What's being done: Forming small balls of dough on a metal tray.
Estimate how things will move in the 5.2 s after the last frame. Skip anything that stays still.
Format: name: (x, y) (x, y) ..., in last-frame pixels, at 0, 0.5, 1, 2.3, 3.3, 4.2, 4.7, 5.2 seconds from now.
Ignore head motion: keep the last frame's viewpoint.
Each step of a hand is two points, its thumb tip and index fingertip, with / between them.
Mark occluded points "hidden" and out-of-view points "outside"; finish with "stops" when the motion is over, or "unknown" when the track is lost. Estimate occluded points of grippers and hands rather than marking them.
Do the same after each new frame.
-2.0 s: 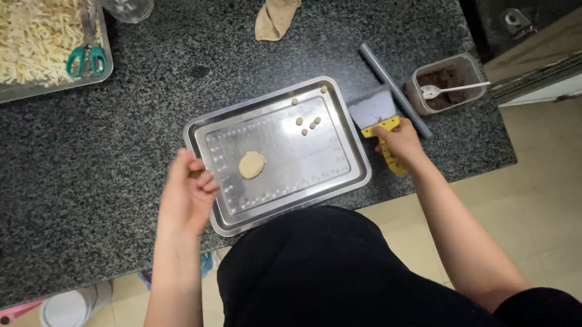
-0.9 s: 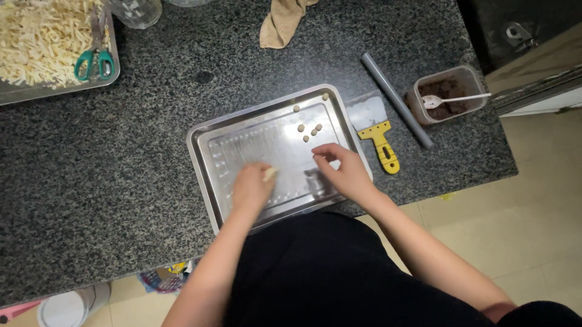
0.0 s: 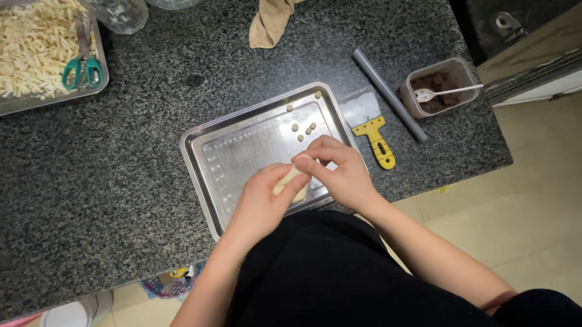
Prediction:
large lump of dough: (291, 184) (307, 185) (283, 193) (275, 186) (277, 191) (274, 193) (275, 205) (282, 206)
small dough ball: hidden (320, 135) (314, 149) (297, 164) stops
left hand: (306, 179)/(305, 185) (316, 179)/(328, 176) (278, 168)/(288, 159) (291, 170)/(297, 165) (291, 172)/(289, 162) (282, 166)/(282, 152) (282, 161)/(296, 161) (289, 164)/(294, 159)
right hand: (297, 165)/(295, 160) (318, 138)/(318, 136) (311, 149)/(319, 159) (305, 173)/(302, 167) (304, 170)/(302, 161) (310, 158)/(310, 152) (314, 158)/(306, 146) (303, 168)/(303, 157)

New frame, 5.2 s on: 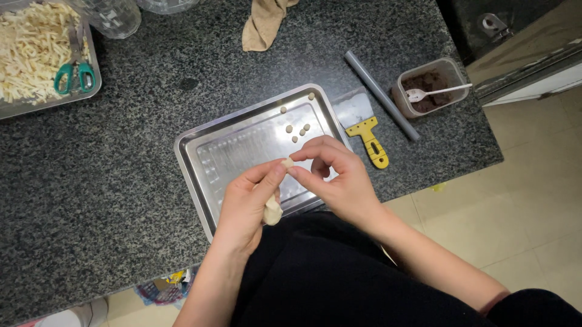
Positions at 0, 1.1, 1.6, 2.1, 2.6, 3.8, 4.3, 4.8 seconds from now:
large lump of dough: (272, 210) (276, 216) (274, 213) (267, 206) (271, 216) (270, 215) (272, 215) (259, 194)
left hand: (279, 168)/(284, 163) (275, 166)/(293, 184) (281, 169)/(289, 174) (279, 169)/(279, 161) (278, 170)/(277, 157) (281, 176)/(281, 162) (275, 169)/(285, 167) (291, 174)/(282, 159)
right hand: (292, 172)/(292, 161) (293, 179)/(288, 171) (293, 167)/(284, 162) (296, 169)/(291, 165) (295, 175)/(287, 164) (301, 171)/(293, 170) (299, 173)/(297, 171) (295, 172)/(289, 166)

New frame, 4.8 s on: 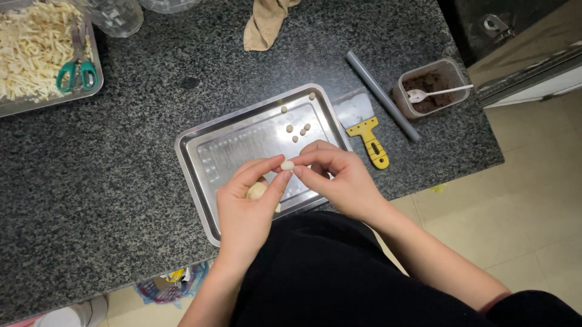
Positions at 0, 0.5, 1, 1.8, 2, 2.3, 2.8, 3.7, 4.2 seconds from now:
large lump of dough: (260, 193) (271, 207) (279, 211) (275, 202) (278, 205) (273, 211) (275, 209) (268, 190) (270, 187)
small dough ball: (287, 165) (286, 165) (284, 161) (281, 162) (289, 160) (288, 163) (291, 171) (312, 133) (312, 133)
left hand: (292, 174)/(284, 158) (282, 170)/(286, 167) (279, 169)/(289, 162) (282, 172)/(291, 164) (286, 174)/(292, 158) (282, 169)/(291, 165) (275, 173)/(293, 174) (247, 160)/(262, 145) (241, 160)/(255, 142)
right hand: (297, 172)/(291, 165) (294, 173)/(292, 166) (291, 162)/(288, 158) (289, 169)/(287, 151) (297, 161)/(289, 150) (297, 163)/(286, 153) (284, 182)/(284, 163) (298, 169)/(293, 156) (276, 196)/(270, 168)

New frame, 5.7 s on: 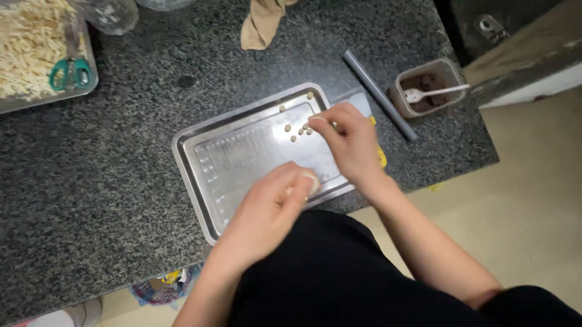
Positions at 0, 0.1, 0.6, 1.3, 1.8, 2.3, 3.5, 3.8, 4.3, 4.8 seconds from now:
large lump of dough: (307, 183) (277, 179) (262, 189) (266, 182) (258, 183) (268, 199) (259, 188) (253, 183) (260, 185) (277, 193)
small dough ball: (311, 121) (319, 115) (307, 139) (299, 162) (285, 158) (287, 165) (288, 159) (282, 160) (287, 162) (288, 157)
left hand: (307, 187)/(317, 188) (286, 174)/(299, 161) (260, 162)/(273, 159) (301, 174)/(293, 160) (285, 165)/(281, 155) (275, 161)/(286, 167) (288, 170)/(279, 154) (289, 169)/(277, 150) (283, 166)/(290, 165) (278, 162)/(296, 170)
right hand: (311, 121)/(312, 120) (317, 123)/(316, 114) (301, 147)/(308, 142) (296, 168)/(290, 156) (291, 169)/(288, 154) (297, 166)/(291, 160) (297, 166)/(295, 161) (293, 166)/(286, 160) (296, 169)/(293, 164) (293, 165)/(296, 160)

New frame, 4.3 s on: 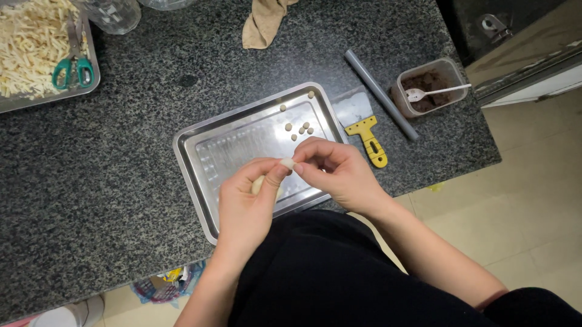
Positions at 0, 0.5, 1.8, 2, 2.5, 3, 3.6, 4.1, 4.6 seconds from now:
large lump of dough: (260, 186) (277, 194) (283, 206) (276, 206) (276, 207) (279, 203) (273, 192) (272, 184) (285, 195)
small dough ball: (287, 163) (288, 159) (291, 162) (292, 165) (292, 169) (307, 160) (318, 114) stops
left hand: (283, 167)/(290, 166) (279, 163)/(296, 172) (282, 168)/(295, 162) (286, 170)/(293, 166) (283, 170)/(295, 176) (271, 161)/(288, 157) (252, 156)/(271, 149) (230, 151)/(252, 132) (283, 167)/(303, 177)
right hand: (296, 170)/(294, 165) (293, 166)/(297, 162) (297, 160)/(282, 153) (298, 164)/(282, 156) (285, 180)/(281, 161) (292, 170)/(305, 159) (330, 128)/(334, 107) (285, 198)/(278, 168) (290, 171)/(288, 163)

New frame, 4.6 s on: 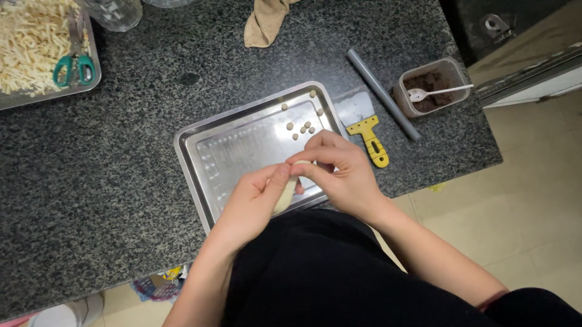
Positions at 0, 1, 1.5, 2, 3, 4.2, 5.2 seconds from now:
large lump of dough: (286, 193) (275, 197) (273, 194) (266, 187) (274, 198) (263, 190) (274, 195)
small dough ball: hidden (301, 148) (304, 160) (288, 161) (286, 164) (281, 159) (271, 156)
left hand: (284, 165)/(304, 175) (273, 163)/(287, 154) (284, 169)/(283, 164) (276, 158)/(283, 160) (272, 159)/(283, 157) (271, 166)/(289, 169) (280, 158)/(282, 154)
right hand: (291, 168)/(289, 161) (290, 155)/(303, 150) (294, 163)/(299, 159) (289, 173)/(285, 157) (291, 169)/(288, 163) (285, 166)/(291, 155) (291, 158)/(288, 149)

